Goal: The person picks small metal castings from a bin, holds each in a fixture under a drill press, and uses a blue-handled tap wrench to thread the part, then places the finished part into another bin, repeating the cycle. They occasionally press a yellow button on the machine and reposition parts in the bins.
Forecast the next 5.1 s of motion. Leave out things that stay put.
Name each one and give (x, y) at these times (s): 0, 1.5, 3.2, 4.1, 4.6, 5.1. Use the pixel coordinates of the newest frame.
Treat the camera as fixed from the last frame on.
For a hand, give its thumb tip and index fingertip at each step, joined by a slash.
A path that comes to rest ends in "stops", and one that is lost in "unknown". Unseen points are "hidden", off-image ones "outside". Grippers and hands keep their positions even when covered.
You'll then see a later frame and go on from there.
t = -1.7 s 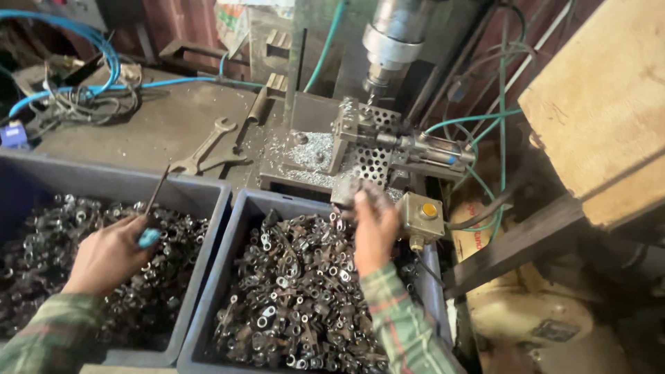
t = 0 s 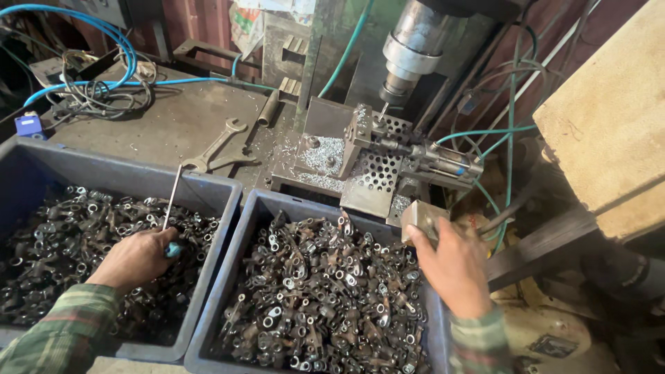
blue-handled screwdriver-like tool: (167, 223) (166, 222) (162, 230) (160, 228) (204, 205) (298, 195)
small dark metal casting: hidden hidden hidden hidden (260, 254) (321, 247)
left hand: (174, 254)/(176, 232) (177, 250)/(177, 232) (176, 269)/(188, 250) (163, 253)/(176, 242) (251, 249)/(240, 239) (308, 237)/(301, 171)

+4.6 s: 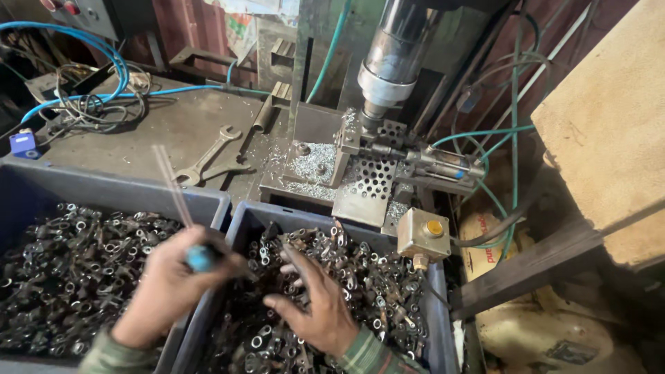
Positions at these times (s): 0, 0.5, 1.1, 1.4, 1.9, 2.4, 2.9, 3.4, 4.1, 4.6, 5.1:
blue-handled screwdriver-like tool: (187, 221) (283, 209) (362, 153) (373, 142) (208, 178) (169, 226) (166, 228) (166, 229) (167, 234) (158, 227) (115, 219)
small dark metal casting: (245, 272) (309, 264) (311, 260) (311, 257) (332, 249) (381, 173) (376, 147) stops
left hand: (238, 266)/(226, 255) (295, 253)/(286, 183) (359, 171)/(344, 165) (369, 156)/(354, 155) (222, 195)/(229, 167) (174, 259)/(183, 230) (181, 258)/(181, 237) (182, 256)/(184, 232) (181, 263)/(185, 242) (178, 262)/(177, 240) (147, 231)/(136, 225)
right hand: (270, 302)/(289, 247) (300, 276)/(305, 245) (299, 270)/(298, 259) (304, 263)/(300, 248) (323, 253)/(323, 240) (389, 174)/(391, 171) (379, 148)/(386, 147) (380, 144)/(383, 146) (411, 226)/(435, 218) (308, 270)/(318, 252) (299, 279)/(308, 265)

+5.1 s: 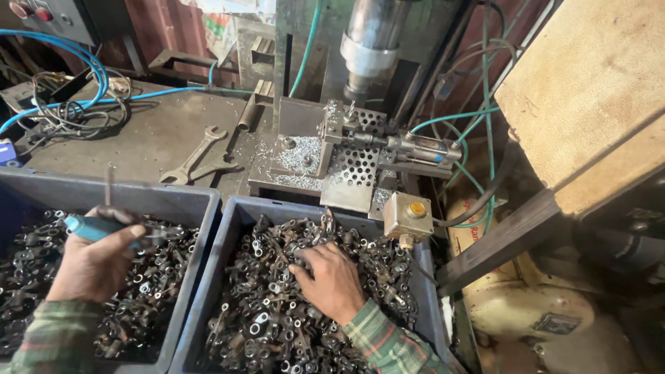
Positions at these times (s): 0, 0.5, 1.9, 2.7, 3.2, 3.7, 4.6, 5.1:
blue-handled screwdriver-like tool: (106, 220) (245, 204) (267, 217) (268, 200) (351, 128) (362, 122) (356, 115) (279, 155)
small dark metal casting: (120, 215) (263, 225) (285, 238) (295, 266) (297, 266) (297, 265) (296, 262) (299, 259)
left hand: (139, 231)/(127, 225) (268, 248)/(264, 234) (269, 244)/(276, 210) (279, 209)/(283, 202) (344, 146)/(332, 139) (349, 136)/(344, 136) (346, 133)/(340, 128) (279, 173)/(279, 161)
right hand: (292, 268)/(300, 254) (276, 284)/(290, 239) (294, 275)/(296, 256) (290, 276)/(290, 254) (290, 276)/(290, 255) (291, 276)/(292, 255) (293, 271)/(291, 251) (299, 268)/(296, 249)

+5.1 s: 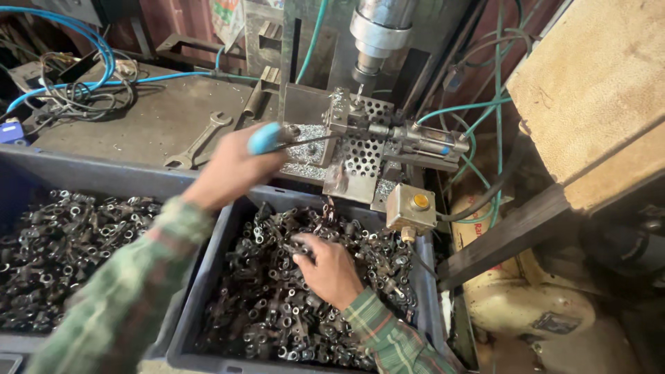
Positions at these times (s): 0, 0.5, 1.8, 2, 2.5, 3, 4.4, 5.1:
blue-handled screwdriver-like tool: (283, 142) (145, 214) (155, 235) (155, 235) (154, 235) (154, 236) (103, 220) (253, 167)
small dark metal casting: (300, 247) (361, 175) (372, 127) (370, 128) (367, 126) stops
left hand: (282, 160)/(283, 148) (155, 244)/(157, 226) (164, 265)/(173, 240) (163, 264)/(174, 243) (164, 264)/(176, 235) (167, 265)/(166, 255) (139, 248)/(125, 225) (291, 198)/(277, 195)
right hand: (299, 256)/(297, 238) (368, 177)/(363, 169) (374, 121)/(374, 123) (376, 124)/(377, 123) (368, 123)/(367, 121) (415, 193)/(429, 192) (314, 254)/(324, 248) (318, 243)/(327, 214)

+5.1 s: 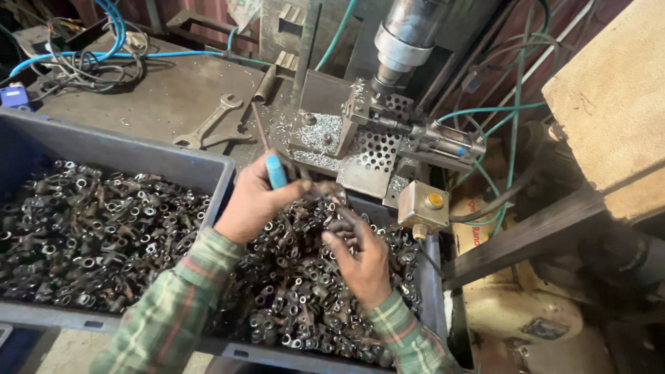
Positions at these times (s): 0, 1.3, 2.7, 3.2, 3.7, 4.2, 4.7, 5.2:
blue-handled screwdriver-like tool: (269, 153) (301, 188) (358, 110) (392, 103) (391, 101) (355, 91) (198, 175) (164, 227)
small dark metal casting: (325, 189) (324, 223) (317, 239) (319, 240) (319, 238) (325, 235) (350, 214) (385, 130)
left hand: (305, 187)/(291, 183) (310, 220)/(302, 163) (356, 120)/(344, 117) (375, 116)/(371, 108) (375, 116)/(371, 106) (363, 112)/(355, 104) (205, 186)/(204, 170) (160, 253)/(175, 239)
right hand: (329, 234)/(338, 206) (324, 244)/(328, 223) (315, 250)/(317, 237) (315, 250)/(318, 236) (317, 249)/(319, 235) (322, 242)/(323, 228) (353, 222)/(348, 212) (390, 133)/(387, 125)

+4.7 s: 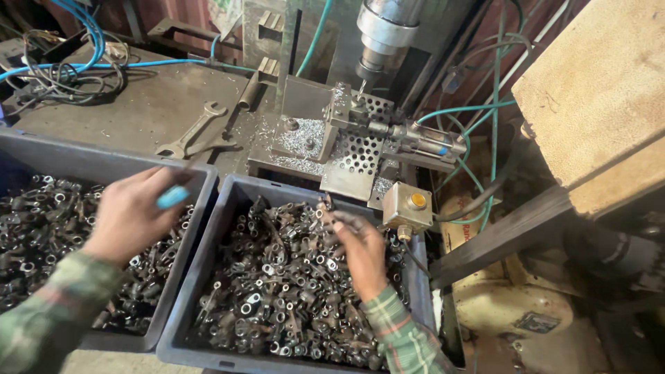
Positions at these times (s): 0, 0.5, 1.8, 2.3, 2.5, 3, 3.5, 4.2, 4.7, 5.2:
blue-handled screwdriver-like tool: (179, 185) (149, 239) (159, 263) (159, 262) (159, 262) (153, 263) (153, 263) (158, 255) (155, 258) (149, 267)
small dark metal casting: (335, 218) (366, 133) (362, 123) stops
left hand: (186, 196)/(185, 180) (145, 266)/(161, 250) (147, 274)/(166, 254) (147, 274)/(171, 249) (145, 273)/(170, 248) (144, 273)/(165, 251) (140, 274)/(163, 248) (166, 265)/(168, 247) (175, 270)/(166, 256) (160, 288)/(146, 278)
right hand: (339, 226)/(334, 215) (373, 135)/(370, 128) (401, 210)/(419, 206) (287, 238)/(296, 202) (272, 236)/(280, 210) (287, 244)/(301, 221) (327, 248)/(324, 235) (357, 278)/(362, 263) (338, 257)/(340, 231) (361, 299)/(368, 272)

